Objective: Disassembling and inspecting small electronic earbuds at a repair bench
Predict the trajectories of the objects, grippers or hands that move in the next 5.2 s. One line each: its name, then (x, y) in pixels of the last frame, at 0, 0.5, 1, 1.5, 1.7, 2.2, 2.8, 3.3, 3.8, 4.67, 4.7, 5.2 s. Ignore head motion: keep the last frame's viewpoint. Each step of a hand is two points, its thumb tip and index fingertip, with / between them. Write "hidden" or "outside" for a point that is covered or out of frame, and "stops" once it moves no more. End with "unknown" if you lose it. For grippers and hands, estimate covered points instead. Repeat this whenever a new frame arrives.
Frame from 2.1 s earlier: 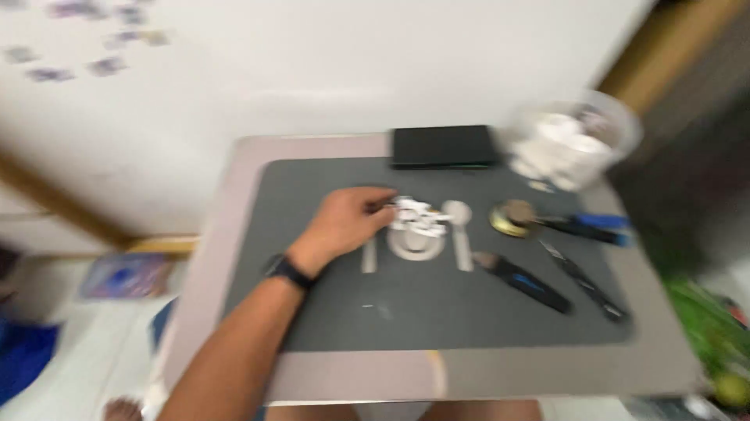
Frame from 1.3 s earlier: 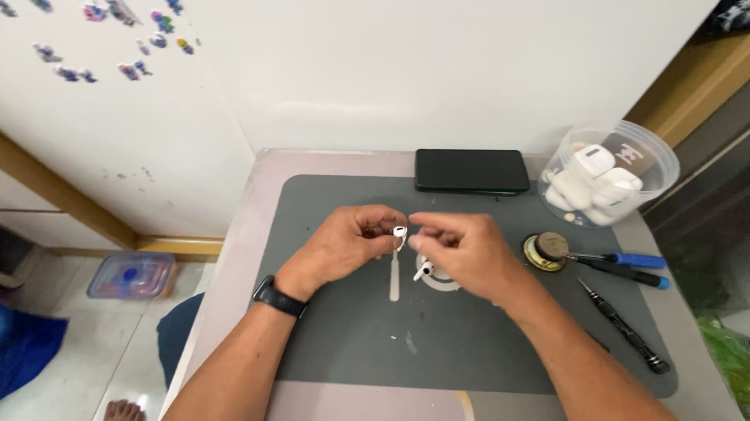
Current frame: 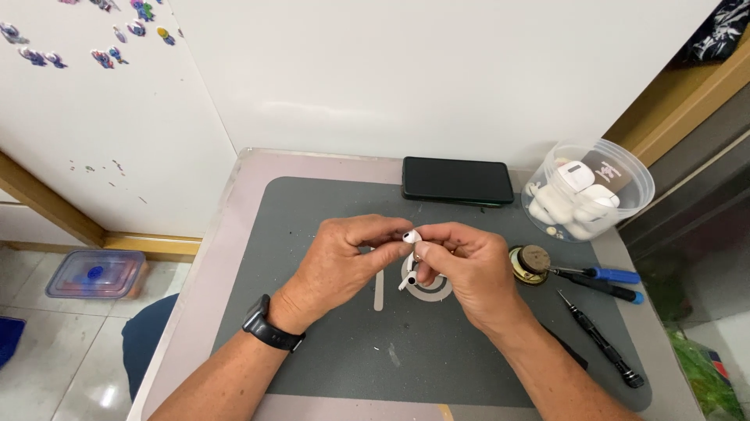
white wireless earbud: (411, 237) (414, 236) (415, 240) (420, 249) (412, 242) (416, 239) (419, 246) (420, 250) stops
left hand: (410, 249)/(416, 224) (412, 246)/(417, 224) (408, 245)/(417, 227) (413, 256)/(426, 237) (411, 255)/(421, 224) (412, 243)/(417, 226) (413, 256)/(425, 233) (418, 260)/(425, 239) (412, 253)/(414, 248) (411, 252)/(414, 240) stops
right hand: (418, 249)/(417, 234) (420, 250)/(417, 233) (421, 255)/(413, 236) (429, 261)/(413, 251) (423, 260)/(407, 240) (428, 243)/(419, 251) (426, 246)/(423, 274) (428, 245)/(428, 272) (419, 246)/(412, 265) (423, 242)/(419, 267) (423, 243)/(419, 268) (425, 247)/(424, 273)

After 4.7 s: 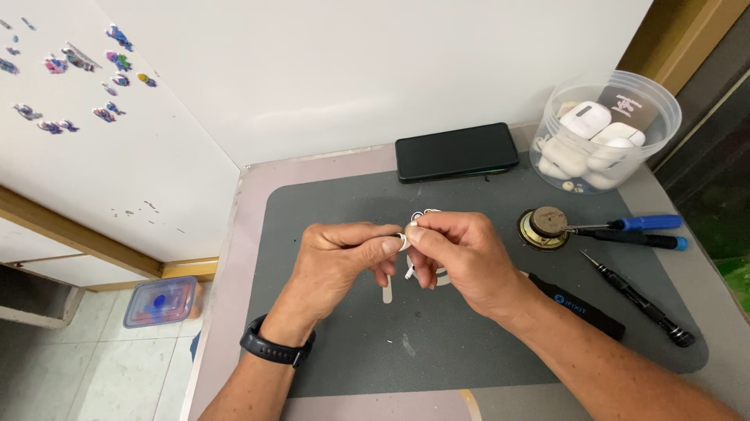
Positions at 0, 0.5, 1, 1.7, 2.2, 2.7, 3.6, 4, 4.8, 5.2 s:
white wireless earbud: (403, 241) (402, 240) (404, 241) (397, 229) (399, 225) (398, 230) (401, 230) (400, 233) stops
left hand: (398, 244)/(402, 230) (398, 245)/(403, 226) (398, 242)/(404, 225) (391, 244)/(395, 215) (397, 243)/(396, 218) (400, 246)/(405, 223) (392, 245)/(401, 222) (398, 249)/(399, 230) stops
right hand: (409, 232)/(410, 258) (412, 236)/(415, 263) (411, 231)/(406, 254) (409, 237)/(395, 221) (410, 236)/(402, 225) (409, 241)/(401, 224) (409, 243)/(404, 229) (411, 244)/(404, 229) (412, 252)/(403, 240) (412, 248)/(404, 238)

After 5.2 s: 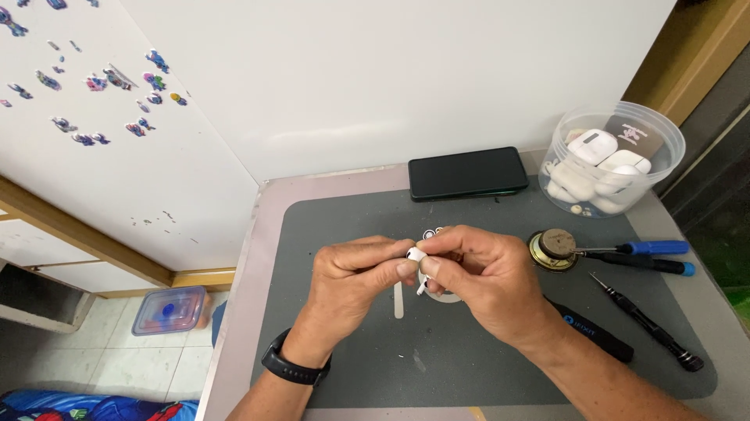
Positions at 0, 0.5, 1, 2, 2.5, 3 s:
white wireless earbud: (416, 254) (421, 253) (419, 249) (421, 245) (428, 243) (411, 243)
left hand: (411, 269)/(416, 246) (418, 267)/(420, 245) (415, 245)/(425, 244) (412, 245)/(421, 232) (426, 254)/(425, 233) (414, 252)/(414, 236)
right hand: (427, 264)/(419, 253) (432, 258)/(423, 248) (427, 259)/(422, 244) (431, 252)/(418, 242) (440, 247)/(430, 237) (421, 251)/(414, 255)

